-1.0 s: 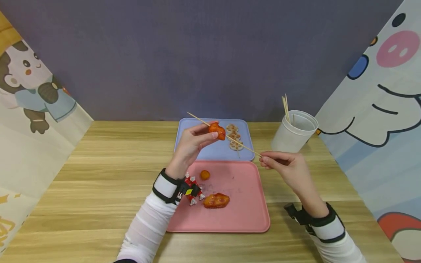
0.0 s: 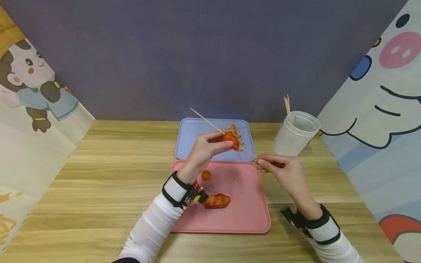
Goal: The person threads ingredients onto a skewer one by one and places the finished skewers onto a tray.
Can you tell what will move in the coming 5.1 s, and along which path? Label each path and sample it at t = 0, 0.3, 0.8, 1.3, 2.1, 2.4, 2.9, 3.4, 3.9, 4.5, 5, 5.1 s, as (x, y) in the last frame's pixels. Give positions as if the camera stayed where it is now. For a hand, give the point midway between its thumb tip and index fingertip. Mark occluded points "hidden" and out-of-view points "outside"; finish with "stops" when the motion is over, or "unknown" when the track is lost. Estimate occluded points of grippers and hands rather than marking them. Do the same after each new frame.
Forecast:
red-orange chicken chunk: (232, 140) (232, 141) (235, 143) (254, 135) (265, 140) (266, 139) (263, 141) (256, 136) (248, 136) (244, 140) (245, 143) (244, 144)
orange chicken wing: (217, 201) (217, 201) (217, 201) (217, 201) (219, 201) (219, 201) (220, 202) (217, 173) (198, 140) (187, 124) (179, 115) (179, 116)
bamboo skewer: (228, 136) (229, 137) (230, 137) (249, 130) (263, 135) (263, 136) (260, 137) (252, 132) (242, 130) (238, 135) (236, 137) (236, 138)
left hand: (232, 139) (233, 139) (235, 142) (225, 176) (221, 204) (221, 204) (220, 205) (219, 176) (201, 141) (188, 123) (180, 114) (179, 114)
right hand: (261, 160) (261, 161) (262, 159) (280, 155) (288, 155) (291, 156) (288, 157) (282, 153) (275, 149) (273, 153) stops

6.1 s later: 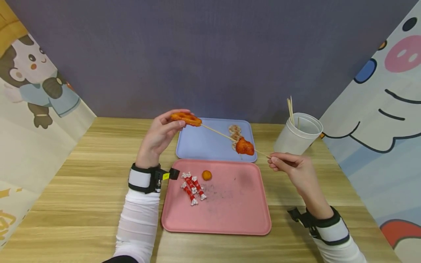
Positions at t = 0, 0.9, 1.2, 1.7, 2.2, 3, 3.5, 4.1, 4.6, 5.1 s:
red-orange chicken chunk: (245, 147) (239, 149) (241, 149) (241, 150) (244, 154) (252, 158) (263, 153) (264, 153) (261, 151) (256, 145)
orange chicken wing: (187, 119) (210, 128) (211, 128) (220, 134) (226, 138) (235, 143) (249, 139) (249, 138) (246, 137) (239, 131)
small orange ball: (207, 175) (207, 175) (207, 175) (207, 175) (207, 175) (207, 175) (207, 175) (208, 174) (208, 172) (205, 146)
bamboo skewer: (236, 141) (230, 141) (231, 142) (232, 143) (232, 144) (240, 148) (255, 145) (255, 144) (253, 143) (245, 136)
left hand: (187, 116) (211, 125) (214, 127) (224, 136) (227, 140) (218, 157) (210, 175) (211, 176) (211, 174) (207, 147)
right hand: (274, 158) (267, 161) (268, 161) (267, 163) (265, 166) (271, 170) (280, 166) (283, 165) (279, 163) (275, 157)

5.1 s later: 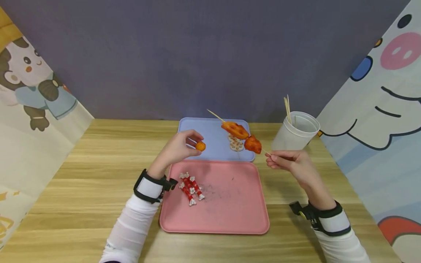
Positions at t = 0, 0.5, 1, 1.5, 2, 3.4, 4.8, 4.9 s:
orange chicken wing: (236, 131) (233, 123) (231, 127) (226, 134) (227, 134) (228, 133) (230, 137) (230, 138)
small orange ball: (201, 146) (193, 130) (187, 116) (184, 110) (186, 111) (195, 115) (202, 125) (202, 125)
bamboo skewer: (242, 136) (241, 129) (239, 132) (232, 137) (232, 137) (233, 136) (235, 140) (235, 140)
left hand: (204, 147) (193, 130) (188, 116) (185, 110) (186, 110) (194, 113) (203, 123) (203, 123)

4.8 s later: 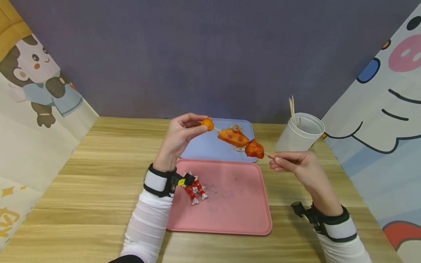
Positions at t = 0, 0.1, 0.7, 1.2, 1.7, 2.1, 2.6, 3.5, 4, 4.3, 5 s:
red-orange chicken chunk: (255, 149) (255, 150) (252, 151) (248, 153) (243, 157) (237, 163) (229, 146) (224, 142) (223, 145) stops
orange chicken wing: (234, 137) (234, 138) (231, 139) (227, 140) (225, 142) (224, 143) (224, 130) (223, 132) stops
small orange ball: (207, 124) (207, 125) (208, 127) (205, 125) (205, 125) (212, 123) (220, 115) (221, 122) stops
bamboo skewer: (238, 140) (238, 140) (237, 142) (233, 143) (231, 146) (231, 154) (228, 141) (224, 142) stops
left hand: (207, 122) (207, 123) (207, 126) (205, 123) (206, 122) (210, 120) (164, 122) (127, 134) (126, 134) (126, 134) (133, 134)
right hand: (276, 158) (275, 158) (274, 160) (270, 163) (263, 170) (250, 178) (236, 159) (228, 152) (227, 156) (227, 156) (228, 153)

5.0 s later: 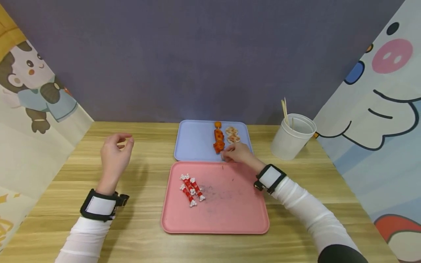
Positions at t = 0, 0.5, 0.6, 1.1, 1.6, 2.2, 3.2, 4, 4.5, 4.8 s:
bamboo skewer: hidden hidden hidden (293, 122) (292, 123) (293, 122) (300, 120) (253, 136) (238, 145) (238, 146)
left hand: (130, 138) (158, 135) (163, 134) (182, 133) (190, 135) (188, 132) (198, 123) (228, 134) (237, 150) (237, 151)
right hand: (225, 154) (277, 131) (286, 129) (301, 123) (293, 120) (295, 116) (311, 118) (275, 126) (260, 133) (258, 134)

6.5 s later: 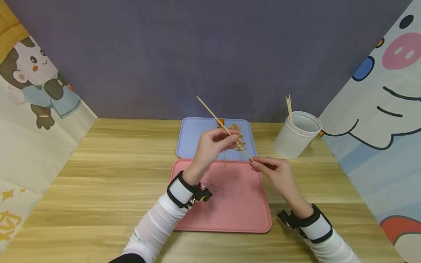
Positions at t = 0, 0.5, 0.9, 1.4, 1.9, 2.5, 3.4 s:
bamboo skewer: (227, 131) (247, 134) (257, 132) (255, 136) (253, 137) (231, 138) (231, 139)
red and white crab stick: (200, 188) (200, 188) (200, 188) (199, 185) (200, 176) (193, 125) (192, 110)
left hand: (239, 137) (212, 164) (202, 182) (198, 185) (199, 174) (190, 128) (190, 113)
right hand: (256, 162) (274, 162) (284, 163) (284, 165) (281, 163) (265, 163) (267, 164)

